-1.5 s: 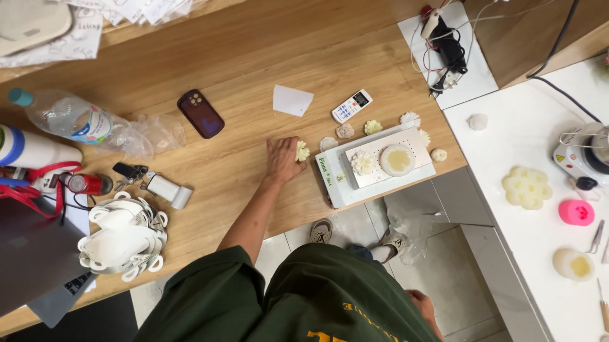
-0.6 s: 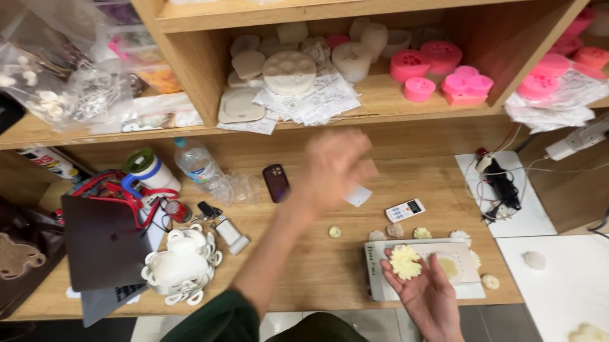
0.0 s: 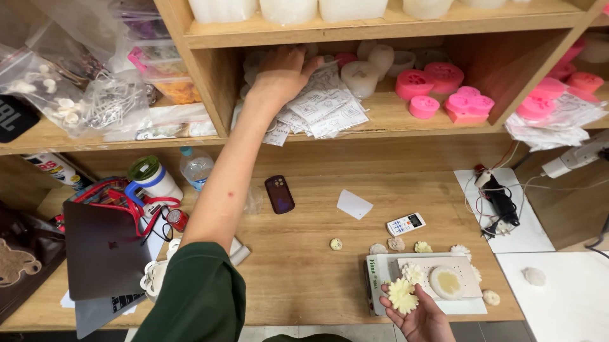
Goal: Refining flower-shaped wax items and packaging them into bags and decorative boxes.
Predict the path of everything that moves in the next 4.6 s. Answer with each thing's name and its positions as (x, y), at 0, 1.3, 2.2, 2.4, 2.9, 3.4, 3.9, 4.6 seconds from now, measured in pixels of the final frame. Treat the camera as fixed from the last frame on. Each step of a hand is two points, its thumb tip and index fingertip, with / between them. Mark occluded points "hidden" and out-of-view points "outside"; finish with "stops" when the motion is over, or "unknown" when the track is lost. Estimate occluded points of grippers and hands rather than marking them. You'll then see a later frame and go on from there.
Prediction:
pale yellow wax flower: (402, 296) (405, 284) (384, 260) (373, 265) (374, 285) (373, 305) (382, 297) (383, 307)
small printed plastic bag: hidden (337, 117) (326, 210) (315, 270) (342, 286) (345, 294) (338, 286) (355, 285)
left hand: (321, 63)/(299, 65) (346, 119)/(340, 111) (299, 223)/(294, 217) (301, 283)/(301, 270) (332, 300)/(338, 291) (335, 307)/(343, 291) (323, 298)/(315, 279) (322, 310)/(334, 295)
right hand: (419, 285)/(399, 277) (413, 276)/(398, 269) (393, 261)/(380, 241) (374, 268)/(365, 251) (352, 289)/(355, 281) (365, 286)/(357, 284) (378, 279)/(369, 289) (381, 298)/(365, 264)

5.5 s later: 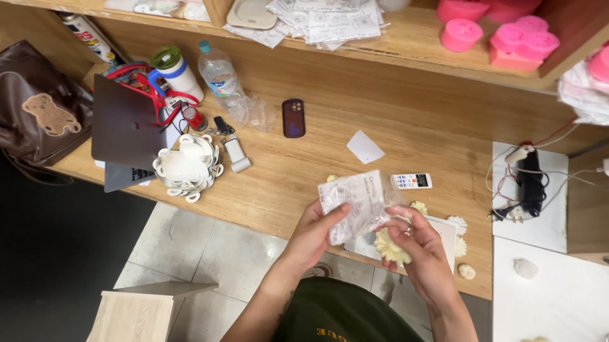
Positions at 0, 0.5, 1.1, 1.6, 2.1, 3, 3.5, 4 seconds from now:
pale yellow wax flower: (392, 246) (400, 236) (409, 223) (405, 227) (447, 230) (471, 259) (494, 271) (488, 249)
small printed plastic bag: (356, 206) (376, 224) (376, 218) (386, 225) (431, 229) (490, 253) (507, 262) (493, 244)
left hand: (346, 208)/(357, 199) (363, 208)/(374, 210) (358, 202)/(365, 204) (364, 208)/(384, 208) (400, 209)/(428, 212) (448, 232)/(484, 231) (491, 242)/(499, 222) (461, 223)/(474, 200)
right hand: (396, 227)/(389, 207) (387, 228)/(393, 211) (409, 236)/(424, 190) (426, 231)/(445, 192) (476, 247)/(490, 202) (536, 283)/(533, 271) (552, 284)/(544, 277) (536, 260)/(558, 254)

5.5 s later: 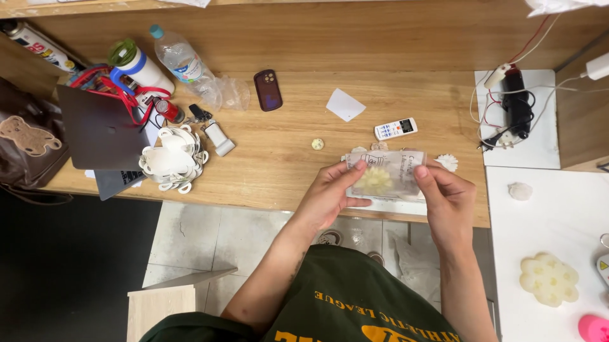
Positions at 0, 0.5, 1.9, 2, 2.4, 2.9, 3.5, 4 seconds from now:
pale yellow wax flower: (374, 180) (368, 174) (369, 200) (370, 199) (366, 202) (366, 206) (369, 204) (360, 191)
small printed plastic bag: (384, 174) (376, 167) (375, 196) (375, 197) (373, 198) (372, 200) (372, 199) (367, 184)
left hand: (360, 165)/(371, 166) (346, 162)/(347, 129) (360, 195)/(369, 197) (361, 196)/(368, 197) (371, 201)/(362, 160) (372, 201)/(372, 189) (362, 210)/(370, 189) (354, 191)/(357, 170)
right hand: (419, 170)/(409, 168) (412, 166)/(401, 174) (398, 160)/(390, 171) (400, 160)/(391, 169) (391, 168)/(385, 173) (391, 167)/(394, 181) (384, 155)/(378, 170) (427, 144)/(402, 138)

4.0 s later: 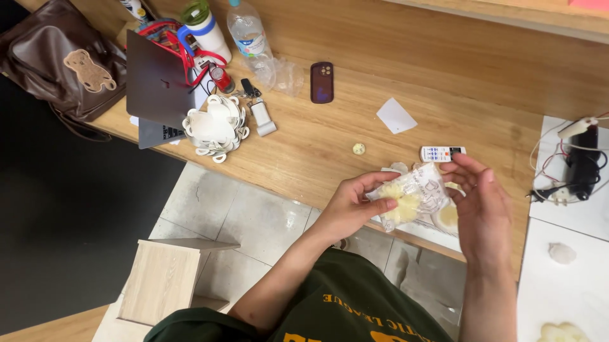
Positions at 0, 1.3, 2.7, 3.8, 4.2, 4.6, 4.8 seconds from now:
pale yellow wax flower: (401, 202) (404, 204) (454, 234) (454, 193) (454, 186) (423, 200) (409, 213)
small printed plastic bag: (409, 197) (402, 201) (456, 237) (455, 193) (454, 185) (425, 199) (410, 213)
green and white folding gift box: (214, 126) (214, 126) (214, 126) (214, 126) (214, 126) (214, 126) (194, 114)
left hand: (396, 201)/(401, 180) (397, 199)/(394, 173) (447, 224)/(457, 209) (309, 118)/(307, 112) (283, 146)/(279, 138) (269, 180)/(269, 167) (236, 131)/(232, 128)
right hand: (486, 170)/(458, 158) (421, 185)/(418, 178) (456, 245)/(455, 239) unknown

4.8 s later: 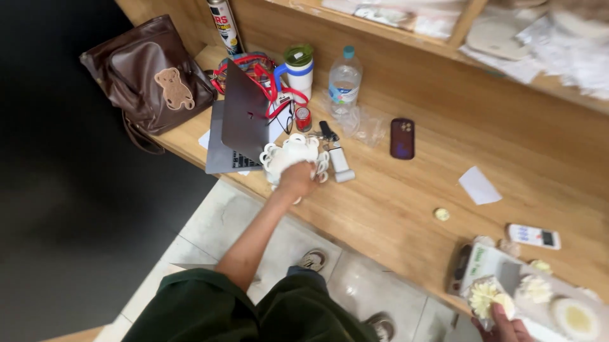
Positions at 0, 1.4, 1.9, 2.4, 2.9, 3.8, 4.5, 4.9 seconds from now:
pale yellow wax flower: (488, 299) (402, 259) (369, 217) (388, 193) (371, 175) hidden hidden hidden
small printed plastic bag: (489, 299) (405, 261) (371, 218) (388, 194) (371, 176) hidden hidden hidden
green and white folding gift box: (293, 158) (309, 154) (372, 215) (384, 199) (368, 175) (367, 154) (365, 160) (376, 158)
left hand: (322, 179)/(314, 173) (297, 136)/(295, 126) (377, 173)/(381, 179) (379, 198)/(391, 192) (363, 167)/(369, 169) (361, 149)/(377, 143) (377, 152)/(377, 150) (379, 134)/(377, 130)
right hand: (492, 308)/(486, 300) (411, 268)/(412, 264) (370, 222)/(380, 217) (386, 193)/(412, 193) (400, 204)/(421, 191) (377, 168)/(386, 156) (383, 170)/(387, 164) (427, 191)/(426, 180)

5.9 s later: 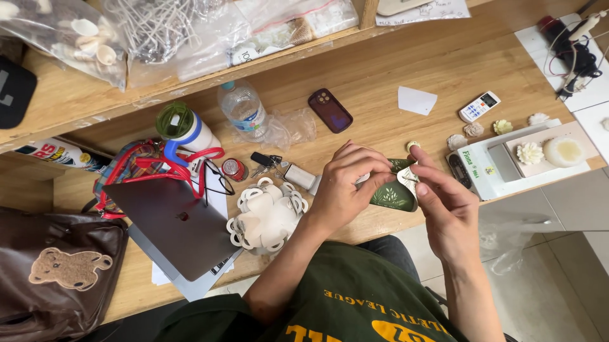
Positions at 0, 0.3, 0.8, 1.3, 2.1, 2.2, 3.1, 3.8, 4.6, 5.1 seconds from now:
green and white folding gift box: (394, 187) (399, 188) (401, 187) (391, 194) (402, 181) (403, 179) (400, 181) (404, 188) (395, 202) (449, 232)
left hand: (392, 176)/(387, 170) (398, 180)/(391, 177) (395, 178)/(389, 176) (410, 202)/(403, 175) (396, 180)/(391, 138) (406, 187)/(403, 146) (407, 184)/(393, 141) (411, 199)/(394, 144) (401, 202)/(402, 196) (442, 214)/(448, 205)
right hand: (420, 188)/(415, 168) (421, 187)/(416, 170) (423, 190)/(422, 168) (412, 191)/(409, 181) (430, 180)/(429, 170) (417, 188)/(417, 178) (417, 184)/(415, 171) (428, 199)/(436, 171) (408, 213)/(412, 191) (461, 235)/(466, 232)

